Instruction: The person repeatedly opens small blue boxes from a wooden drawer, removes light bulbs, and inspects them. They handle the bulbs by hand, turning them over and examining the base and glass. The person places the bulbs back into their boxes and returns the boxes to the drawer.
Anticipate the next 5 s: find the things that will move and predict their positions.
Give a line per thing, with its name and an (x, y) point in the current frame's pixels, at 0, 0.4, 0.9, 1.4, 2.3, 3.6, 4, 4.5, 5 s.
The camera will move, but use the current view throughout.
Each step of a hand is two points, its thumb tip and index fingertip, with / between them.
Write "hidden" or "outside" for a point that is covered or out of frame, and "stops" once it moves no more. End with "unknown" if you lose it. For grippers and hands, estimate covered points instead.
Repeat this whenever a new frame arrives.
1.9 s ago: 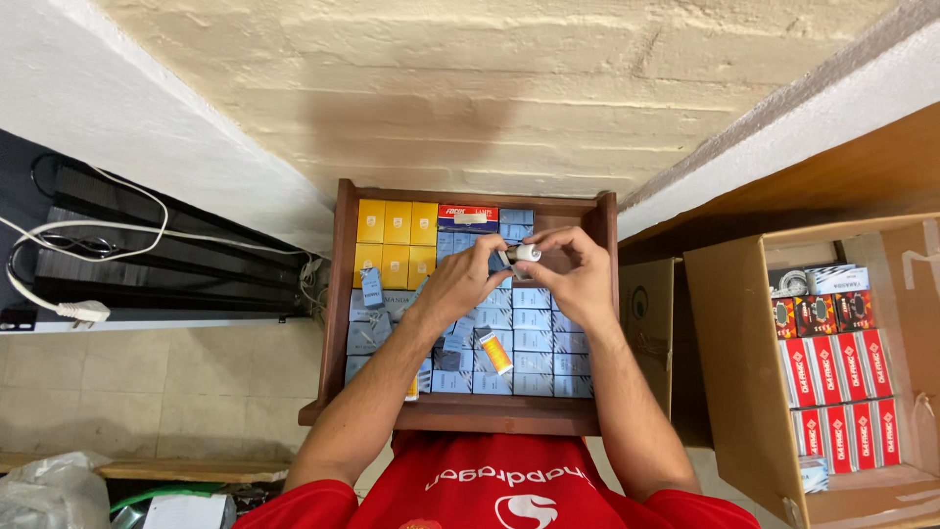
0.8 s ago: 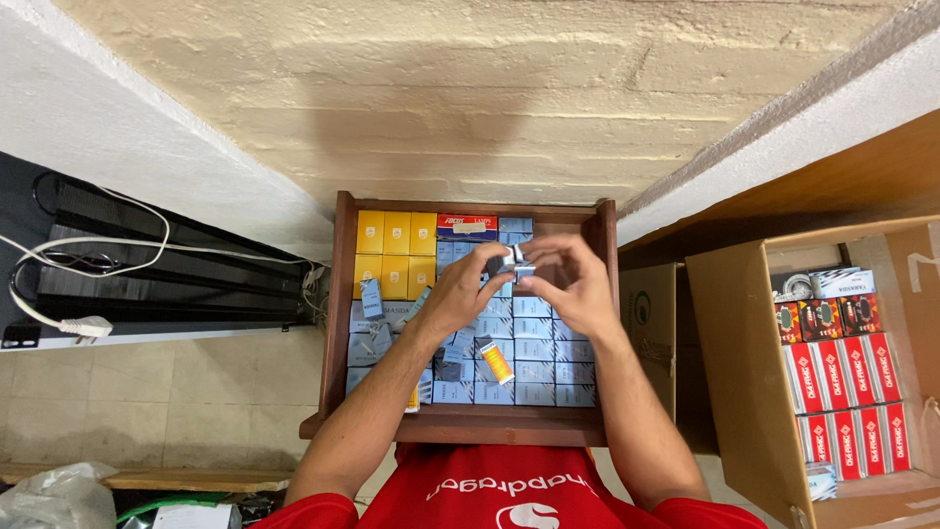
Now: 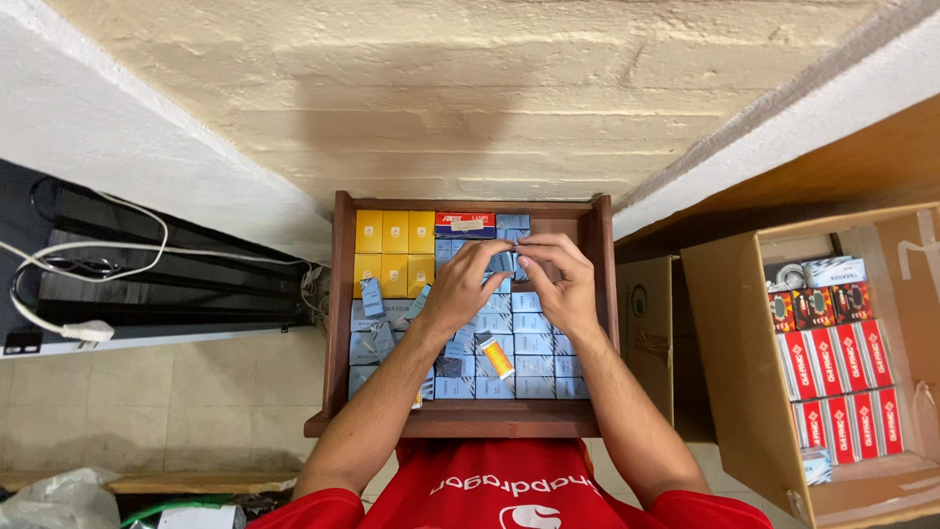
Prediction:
small blue bulb box: (502, 263) (509, 264) (509, 267) (507, 267) (510, 270) (531, 285) (529, 289) (519, 280) (519, 277)
left hand: (507, 271)/(512, 244) (511, 272)/(515, 243) (504, 273)/(511, 251) (503, 273)/(510, 252) (504, 273)/(512, 256) (500, 307)/(519, 265) (492, 308)/(518, 270) (497, 286)/(509, 278) (507, 272)/(518, 280)
right hand: (521, 255)/(517, 247) (531, 248)/(534, 245) (516, 266)/(520, 245) (520, 263)/(519, 253) (522, 267)/(524, 257) (517, 299)/(540, 269) (529, 300)/(544, 288) (536, 282)/(529, 279) (537, 281)/(524, 276)

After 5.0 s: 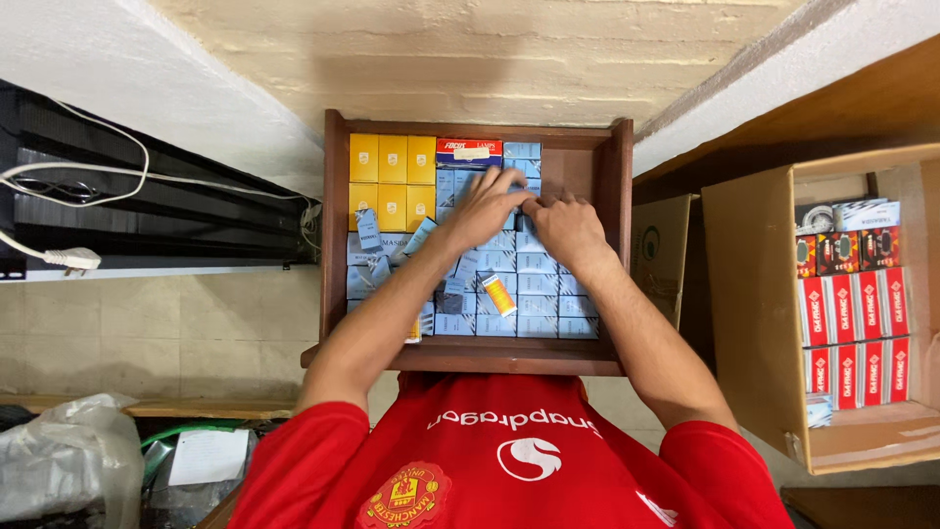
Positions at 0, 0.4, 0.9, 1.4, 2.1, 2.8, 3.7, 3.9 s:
small blue bulb box: (524, 210) (530, 214) (528, 216) (527, 221) (535, 209) (540, 220) stops
left hand: (512, 204)/(523, 213) (531, 196)/(529, 200) (531, 197)/(544, 194) (531, 197)/(538, 186) (516, 222)/(531, 211) (524, 215)/(539, 202) (520, 191)/(545, 182) (523, 187)/(542, 182)
right hand: (544, 215)/(530, 209) (542, 220)/(532, 213) (536, 223)/(528, 217) (538, 230)/(526, 213) (545, 237)/(541, 214) (557, 233)/(552, 218) (537, 226)/(536, 211) (533, 226)/(540, 210)

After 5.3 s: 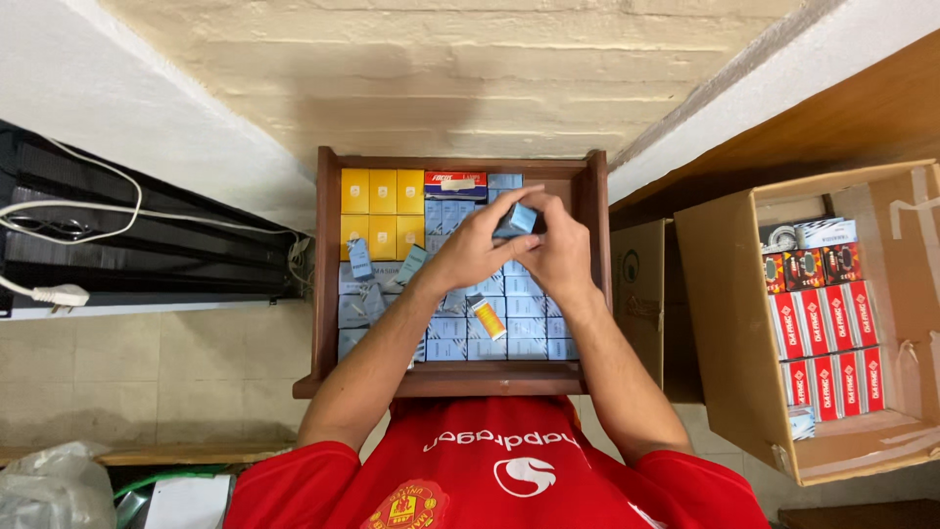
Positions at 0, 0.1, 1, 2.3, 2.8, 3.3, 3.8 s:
small blue bulb box: (517, 220) (510, 219) (483, 247) (491, 222) (478, 190) (472, 206) (470, 206)
left hand: (542, 242)/(540, 188) (521, 237)/(526, 192) (487, 263)/(497, 236) (503, 228)/(496, 223) (475, 190)/(481, 149) (484, 216)/(488, 163) (479, 232)/(478, 169)
right hand: (511, 233)/(521, 200) (520, 236)/(512, 199) (494, 253)/(492, 239) (513, 217)/(508, 211) (504, 198)/(495, 181) (494, 207)/(486, 192) (475, 232)/(481, 213)

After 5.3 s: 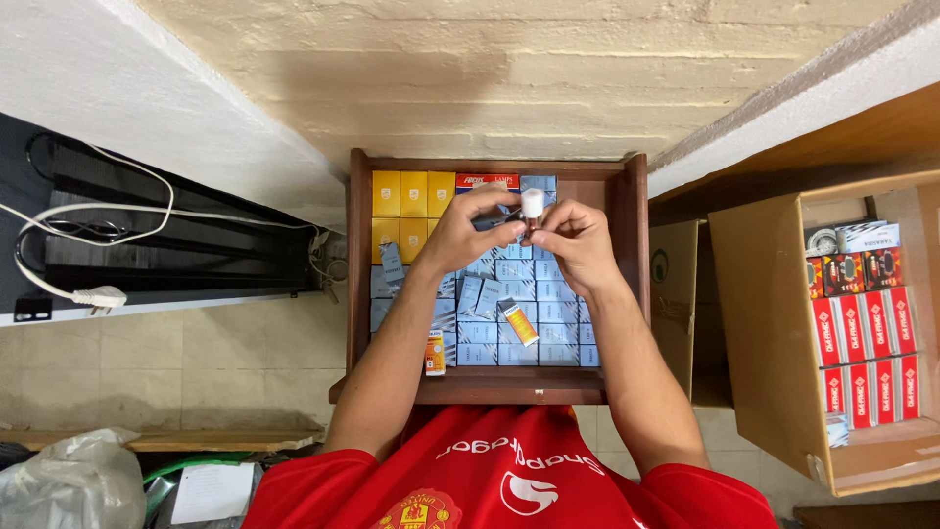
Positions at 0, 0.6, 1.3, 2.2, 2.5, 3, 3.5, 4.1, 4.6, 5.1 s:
small blue bulb box: (502, 223) (502, 234) (519, 242) stops
glass light bulb with metal base: (532, 216) (546, 207) (526, 210) (533, 173) (610, 203) (616, 241) (600, 226) (600, 264) (584, 245) (575, 204)
white protective bulb sleeve: (532, 201) (558, 195) (542, 209) (548, 210) hidden hidden hidden hidden hidden hidden
left hand: (523, 224)/(528, 202) (518, 250)/(528, 212) (526, 221)/(531, 198) (509, 193)/(529, 195) (575, 233)/(593, 229) (614, 259)/(601, 234) (608, 240)/(619, 236) (611, 265)/(616, 238) (589, 280)/(549, 232) (568, 221)/(547, 186)
right hand: (526, 238)/(545, 234) (532, 227)/(562, 176) (531, 218)/(539, 196) (536, 218)/(544, 189) (557, 220)/(551, 205) (527, 245)/(534, 208) (524, 244)/(534, 209) (512, 235)/(526, 203) (523, 226)/(534, 202) (554, 212)/(553, 195)

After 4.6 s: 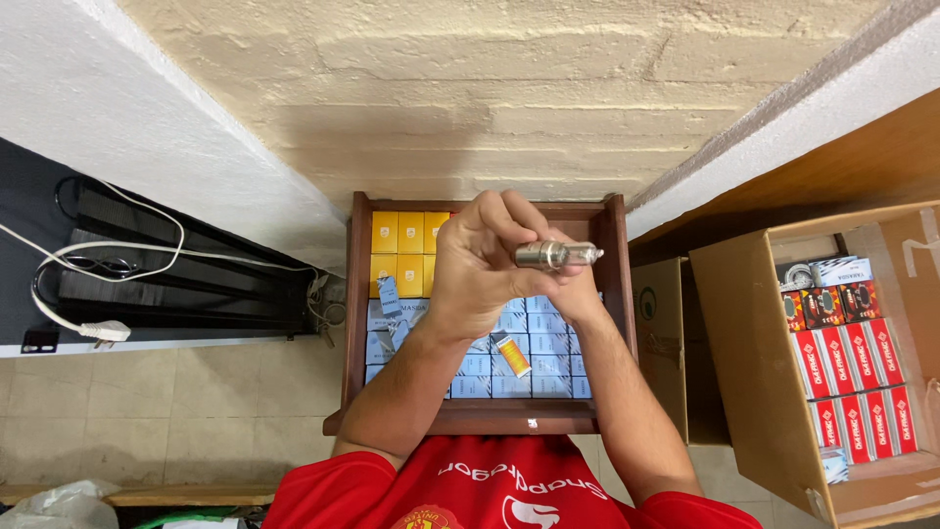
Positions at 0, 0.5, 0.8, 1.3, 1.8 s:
glass light bulb with metal base: (558, 254) (553, 226) (511, 228) (512, 237) (543, 221)
left hand: (563, 284)/(528, 244) (548, 241)/(528, 211) (509, 235)/(494, 216) (519, 245)/(505, 228) (499, 284)/(524, 259)
right hand: (512, 256)/(522, 234) (540, 241)/(538, 226) (549, 232)/(555, 219) (519, 245)/(531, 230) (551, 226)/(564, 216)

